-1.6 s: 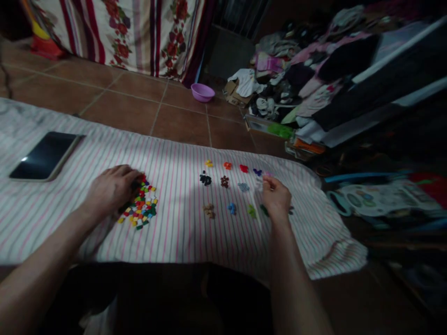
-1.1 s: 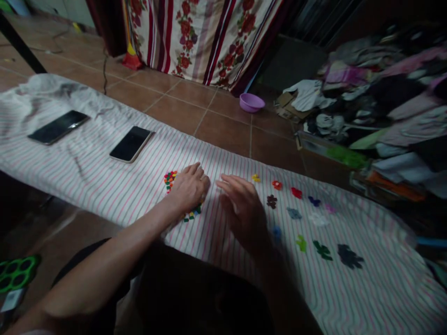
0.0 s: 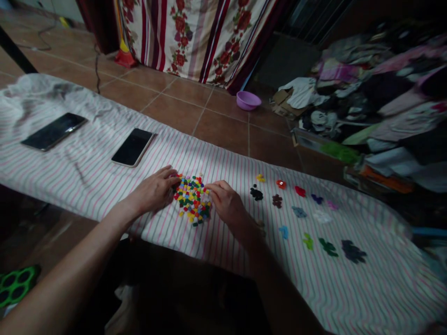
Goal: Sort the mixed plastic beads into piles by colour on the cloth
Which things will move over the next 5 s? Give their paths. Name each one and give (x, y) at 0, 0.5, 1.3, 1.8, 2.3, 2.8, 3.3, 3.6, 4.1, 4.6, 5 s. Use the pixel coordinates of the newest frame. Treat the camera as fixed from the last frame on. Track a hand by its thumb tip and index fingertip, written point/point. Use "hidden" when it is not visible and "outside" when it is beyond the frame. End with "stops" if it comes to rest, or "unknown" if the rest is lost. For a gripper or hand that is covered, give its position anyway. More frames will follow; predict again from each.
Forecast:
small white bead: hidden hidden hidden hidden hidden hidden (208, 187) (223, 187) (292, 190) (333, 213) (328, 218)
left hand: (170, 189)/(182, 180) (174, 192)/(185, 182) (177, 193)/(188, 188) (183, 195)/(195, 186) (185, 193)/(197, 186) (184, 194)/(196, 186) (184, 193)/(195, 187) (185, 192)/(196, 188) (183, 191)/(194, 188) stops
right hand: (212, 191)/(202, 189) (206, 189)/(199, 187) (211, 191)/(204, 193) (210, 196)/(201, 191) (206, 197)/(198, 191) (208, 196)/(199, 190) (216, 194)/(206, 189) (229, 193)/(219, 188) (295, 194)/(287, 187) (334, 219)/(328, 211) (333, 222)/(328, 218)

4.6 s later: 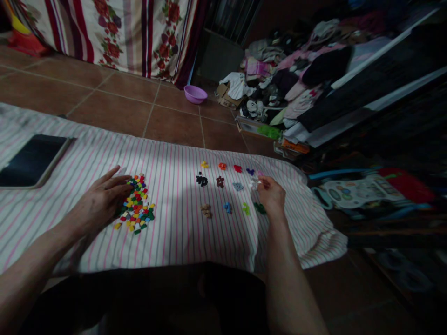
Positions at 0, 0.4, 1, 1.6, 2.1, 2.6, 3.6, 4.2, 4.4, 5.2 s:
left hand: (121, 196)/(133, 190) (120, 195)/(133, 188) (119, 196)/(131, 188) (117, 194)/(132, 186) (100, 197)/(114, 191) (96, 196)/(113, 191) (94, 194)/(113, 187) (106, 194)/(121, 184) (104, 193)/(120, 186) (109, 197)/(118, 195)
right hand: (260, 184)/(256, 179) (260, 187)/(257, 185) (259, 187)/(255, 186) (216, 175)/(212, 173) (154, 196)/(141, 198) (144, 190)/(132, 189) (128, 188)/(125, 188) (126, 189)/(125, 190) (126, 189)/(122, 190) (133, 185)/(128, 187)

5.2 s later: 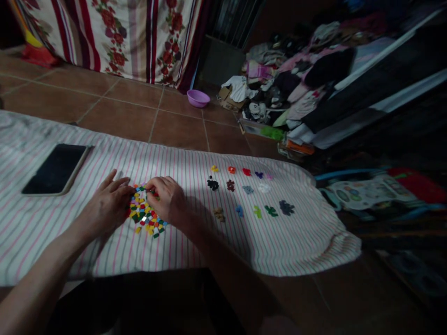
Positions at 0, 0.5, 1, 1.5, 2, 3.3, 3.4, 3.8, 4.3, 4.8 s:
small brown bead: hidden (181, 176) (232, 176) (232, 184) (232, 184) hidden hidden hidden hidden hidden
left hand: (127, 203)/(135, 200) (125, 199)/(133, 194) (125, 199)/(135, 194) (125, 199)/(135, 195) (128, 198)/(133, 194) (127, 195)/(133, 195) (129, 195)/(135, 195) (131, 193)/(136, 194) (129, 188)/(135, 190) (136, 190)/(141, 193)
right hand: (150, 191)/(146, 193) (185, 179)/(179, 179) (236, 179)/(232, 176) (234, 185)/(233, 184) (236, 184)/(231, 183) (182, 188)/(177, 186) (175, 190)/(170, 189) (160, 191)/(154, 191) (156, 193)/(149, 194) (153, 195)/(146, 192)

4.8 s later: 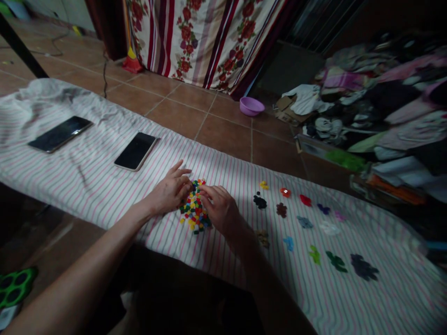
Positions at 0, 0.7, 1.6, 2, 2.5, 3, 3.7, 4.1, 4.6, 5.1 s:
small brown bead: hidden hidden hidden hidden (222, 189) (286, 202) (284, 208) hidden hidden hidden
left hand: (189, 186)/(190, 189) (190, 190)/(192, 187) (199, 219)/(196, 188) (192, 202)/(196, 186) (201, 212)/(205, 193) (200, 209)/(204, 192) (199, 207)/(204, 191) (200, 208)/(204, 192) (201, 214)/(204, 192) (193, 240)/(199, 196)
right hand: (201, 194)/(195, 189) (197, 194)/(194, 196) (202, 195)/(198, 194) (202, 196)/(196, 195) (228, 192)/(221, 192) (289, 206)/(286, 204) (288, 210)/(284, 209) (291, 208)/(284, 206) (251, 200)/(247, 198) (205, 236)/(203, 241)

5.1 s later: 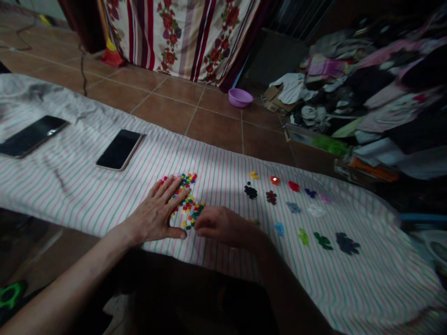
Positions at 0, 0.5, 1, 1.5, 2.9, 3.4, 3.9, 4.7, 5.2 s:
pile of mixed colourful beads: (187, 200) (185, 188) stops
small white bead: hidden hidden hidden hidden (189, 189) (197, 194) (225, 188) (325, 211) (316, 209)
left hand: (186, 236)/(189, 190) (182, 205)/(184, 178) (184, 216)/(182, 179) (191, 226)/(185, 181) (176, 195)/(177, 176) (176, 194)/(179, 177) unknown
right hand: (197, 230)/(196, 235) (195, 203)/(186, 205) (203, 190)/(200, 190) (194, 189)/(192, 191) (191, 190)/(187, 190) (202, 196)/(196, 195) (227, 191)/(223, 191) (327, 215)/(324, 211) (322, 214)/(314, 209)

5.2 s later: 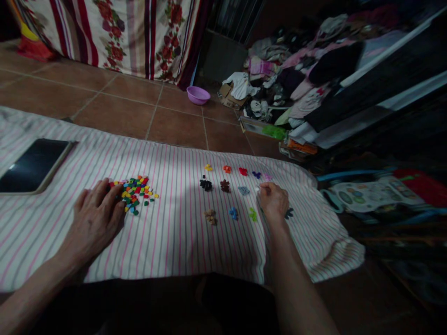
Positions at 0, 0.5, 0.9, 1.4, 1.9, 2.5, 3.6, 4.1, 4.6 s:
pile of mixed colourful beads: (135, 194) (135, 194) (138, 194) (133, 194) (122, 197) stops
small pale bead: hidden hidden hidden hidden hidden hidden hidden (117, 205) (139, 195)
left hand: (121, 206)/(126, 187) (121, 204)/(126, 188) (120, 201)/(123, 185) (109, 203)/(119, 183) (99, 203)/(114, 186) (100, 200)/(117, 186) stops
right hand: (264, 191)/(259, 188) (263, 188)/(257, 185) (240, 173)/(237, 171) (143, 197)/(136, 199) (123, 198)/(120, 202) (123, 202)/(121, 204) (123, 201)/(120, 203) (120, 204)/(116, 209) (142, 195)/(137, 197)

